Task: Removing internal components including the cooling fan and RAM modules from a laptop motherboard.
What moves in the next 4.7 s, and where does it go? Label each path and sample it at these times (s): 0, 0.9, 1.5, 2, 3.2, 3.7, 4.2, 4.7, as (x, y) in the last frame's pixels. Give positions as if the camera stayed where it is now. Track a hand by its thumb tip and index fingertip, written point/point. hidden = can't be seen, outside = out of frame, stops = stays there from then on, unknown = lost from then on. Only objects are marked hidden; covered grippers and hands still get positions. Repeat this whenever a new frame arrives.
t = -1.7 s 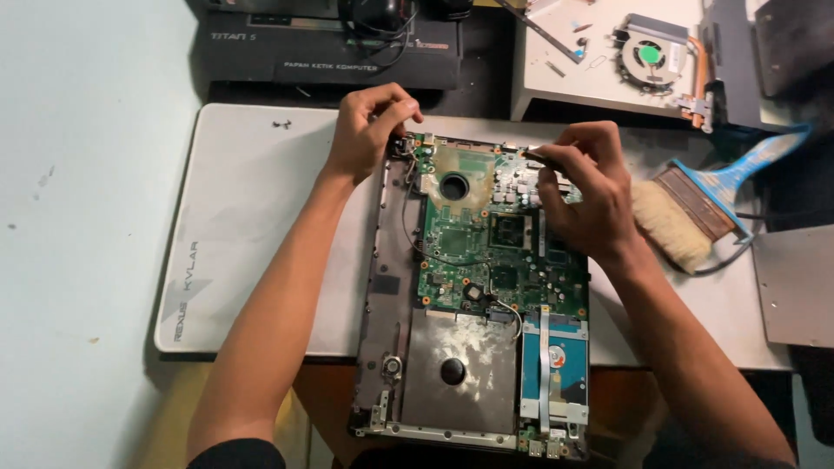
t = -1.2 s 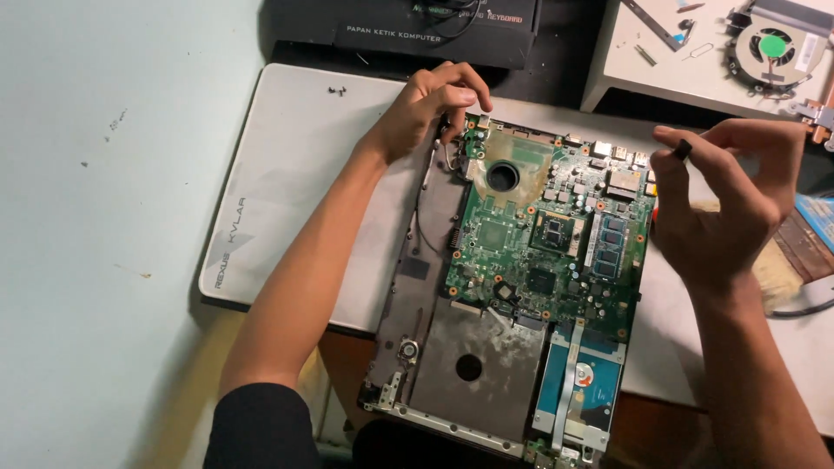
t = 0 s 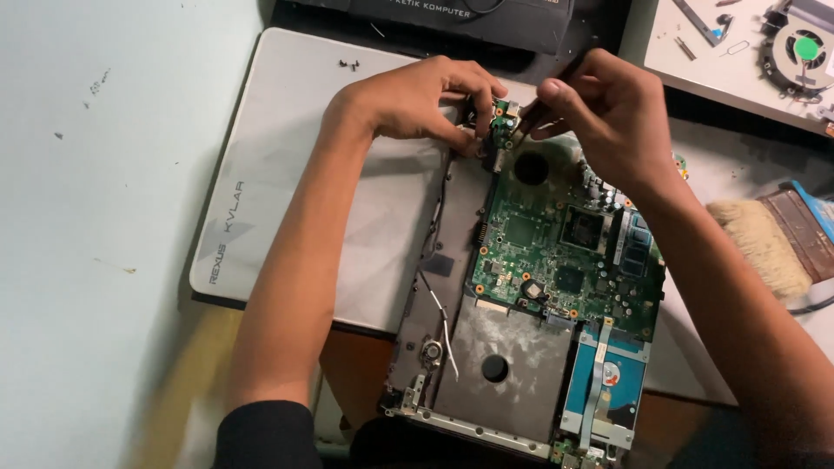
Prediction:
black curved tweezers: (545, 100) (523, 105) (508, 112) (506, 101) (768, 137) (774, 123) (758, 134) (714, 142)
black antenna cable with white ends: (425, 261) (399, 251) (401, 251) (452, 264) (589, 269) (590, 276) (620, 293) (620, 293)
left hand: (465, 157)/(479, 133) (459, 148)/(470, 134) (461, 155)/(468, 133) (460, 129)/(497, 85) (491, 160)/(516, 142) (481, 158)/(513, 139) (559, 130)/(547, 121) (559, 91)/(539, 125)
right hand: (545, 89)/(558, 98) (505, 127)/(517, 122) (493, 134)/(503, 131) (482, 125)/(490, 126) (736, 122)/(746, 139) (745, 119)/(754, 130) (733, 131)/(745, 168) (685, 139)/(713, 175)

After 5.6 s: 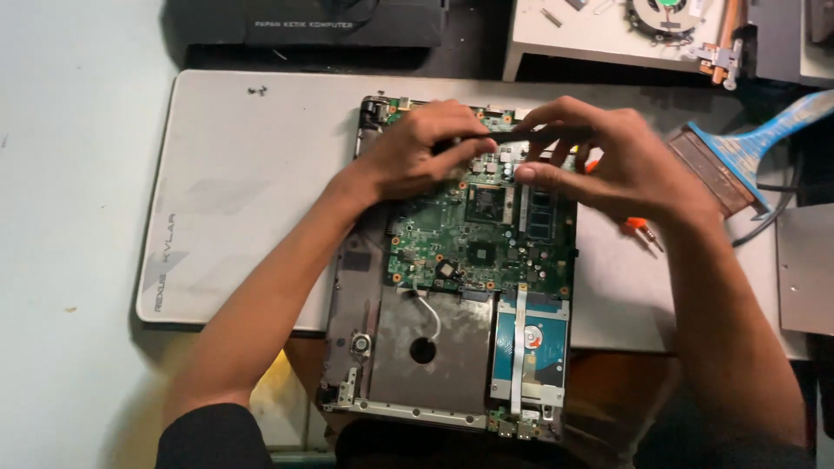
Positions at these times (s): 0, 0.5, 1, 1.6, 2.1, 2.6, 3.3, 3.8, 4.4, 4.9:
black curved tweezers: (508, 135) (481, 123) (467, 143) (471, 140) (458, 144) stops
orange and black screwdriver: (625, 208) (639, 151) (608, 84) (603, 94) (587, 98) (570, 104) (558, 113) (555, 108) (552, 106) (546, 113)
left hand: (489, 150)/(489, 149) (460, 132)/(450, 133) (460, 159)/(436, 144) (469, 150)/(439, 144) (361, 51)/(388, 58) (341, 68)/(365, 92) (403, 112)/(399, 93) (428, 75)/(441, 59) (439, 48)/(437, 56) (434, 57)/(438, 66)
right hand: (525, 185)/(522, 137) (636, 144)/(655, 126) (619, 84)/(642, 36) (618, 99)/(630, 45) (600, 87)/(613, 70) (560, 81)/(592, 91) (547, 97)/(593, 97) (549, 90)/(587, 103) (546, 94)/(583, 110) (541, 99)/(575, 113)

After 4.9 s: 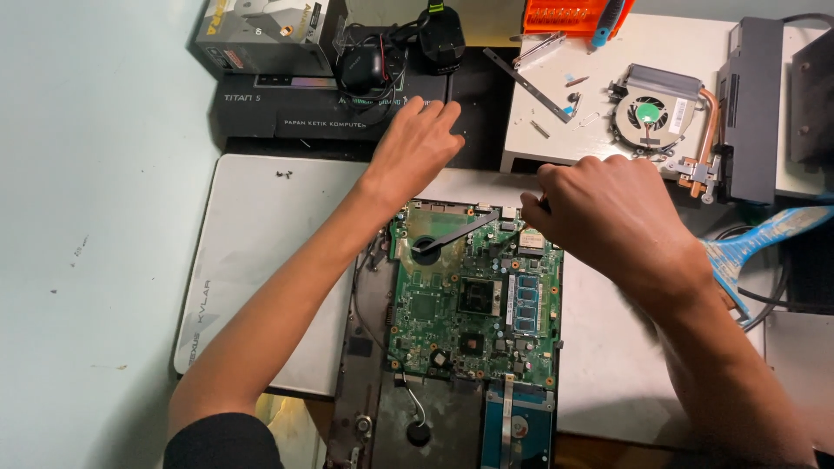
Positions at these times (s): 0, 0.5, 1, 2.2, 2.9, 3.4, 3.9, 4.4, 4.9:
orange and black screwdriver: (542, 205) (545, 204) (540, 200) (557, 208) (550, 198) (545, 209) (546, 207) (548, 201) (552, 222)
left hand: (439, 139)/(443, 146) (388, 163)/(390, 161) (485, 225)/(499, 196) (534, 238)/(549, 219) (540, 231)/(550, 220) (518, 225)/(545, 224) (512, 221)/(545, 212) (534, 232)/(546, 225) (497, 223)/(534, 220)
right hand: (534, 196)/(569, 209) (540, 196)/(578, 220) (540, 202)/(568, 213) (552, 194)/(596, 214) (537, 179)/(562, 177) (538, 202)/(569, 214) (522, 190)/(571, 209) (548, 187)/(600, 222) (551, 239)/(556, 212)

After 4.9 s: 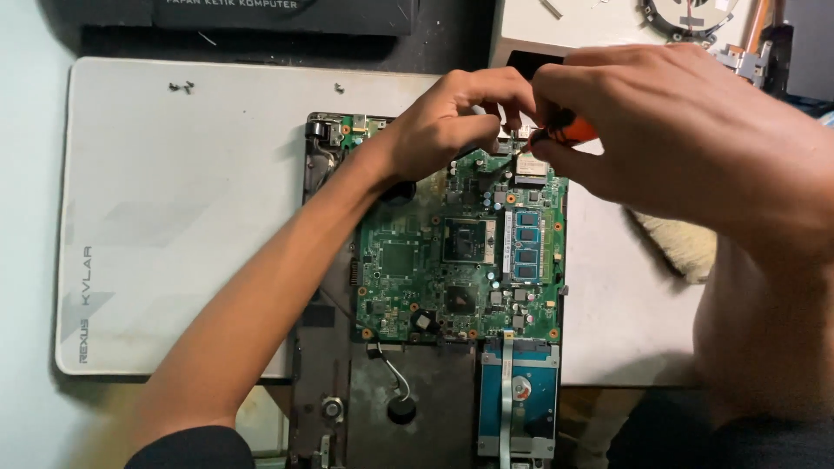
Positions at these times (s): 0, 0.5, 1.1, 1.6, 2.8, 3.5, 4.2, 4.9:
orange and black screwdriver: (563, 130) (548, 108) (571, 95) (565, 96) (588, 97) (657, 42) (660, 30) (531, 133)
left hand: (491, 136)/(540, 129) (515, 131)/(547, 117) (504, 130)/(536, 117) (509, 137)/(537, 122) (506, 166)/(546, 120) (368, 63)/(368, 62) (326, 73)/(344, 69) (496, 109)/(505, 113)
right hand: (562, 154)/(570, 115) (564, 125)/(547, 89) (543, 110)/(577, 79) (527, 92)/(590, 67) (562, 114)/(601, 69) (638, 50)/(662, 18) (644, 64)/(679, 32) (551, 159)/(560, 140)

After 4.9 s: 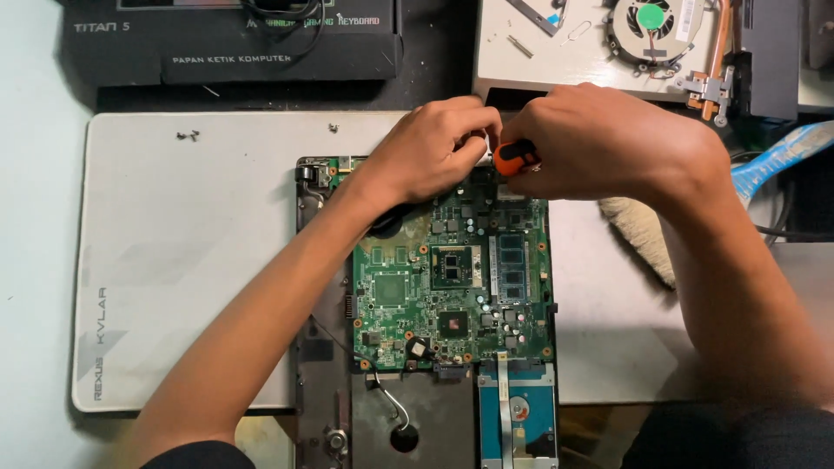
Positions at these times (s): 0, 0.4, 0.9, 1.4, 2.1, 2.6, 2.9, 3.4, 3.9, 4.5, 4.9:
black curved tweezers: hidden hidden hidden hidden hidden hidden hidden (424, 192) (413, 188) (226, 188) (208, 215)
orange and black screwdriver: (515, 158) (517, 150) (517, 154) (531, 130) outside outside (575, 123) (596, 136) (543, 96) (544, 90) (549, 92)
small wireless card: (512, 193) (512, 193) (513, 193) (522, 172) (597, 48) (587, 60) stops
left hand: (480, 138)/(490, 141) (479, 138)/(491, 141) (481, 139)/(494, 142) (478, 142)/(494, 140) (480, 140)/(495, 148) (478, 140)/(494, 147) (478, 141)/(493, 154) (437, 175)/(452, 142) (418, 198)/(409, 182) (211, 198)/(201, 199) (334, 162)/(333, 155)
right hand: (535, 181)/(543, 163) (539, 175)/(543, 171) (532, 183)/(537, 174) (545, 162)/(546, 145) (620, 39)/(667, 19) (619, 36)/outside (544, 155)/(603, 161) (559, 128)/(632, 127) (541, 97)/(551, 56) (550, 101)/(549, 73) (554, 100)/(551, 73)

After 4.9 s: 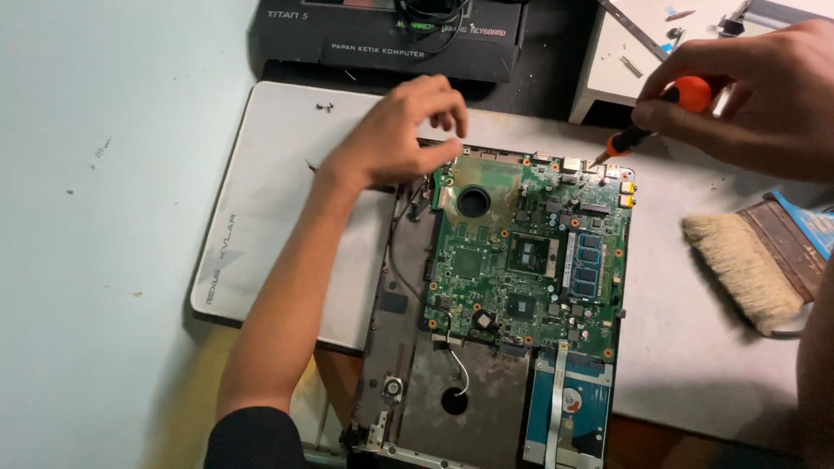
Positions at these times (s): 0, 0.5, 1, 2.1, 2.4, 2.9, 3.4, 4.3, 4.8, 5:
orange and black screwdriver: (655, 115) (686, 128) (710, 105) (642, 183) (642, 198) (637, 204) (637, 198) (619, 217) (632, 225) (634, 223)
open laptop chassis with green motherboard: (491, 313) (491, 313) (491, 313) (495, 319) (491, 318) (496, 324) (500, 331) stops
left hand: (454, 144)/(455, 139) (489, 149)/(483, 152) (480, 140)/(474, 146) (497, 148)/(489, 148) (503, 143)/(486, 144) (539, 349)/(587, 318) (531, 339)/(583, 314) (528, 344)/(568, 318) (530, 338)/(568, 308) (529, 336)/(564, 312)
right hand: (659, 121)/(659, 99) (677, 81)/(717, 102) (672, 122)/(748, 86) (614, 201)/(602, 165) (594, 235)/(603, 175) (592, 246)/(600, 171) (594, 239)/(604, 172) (593, 233)/(622, 230) (592, 241)/(642, 262) (596, 245)/(638, 265)

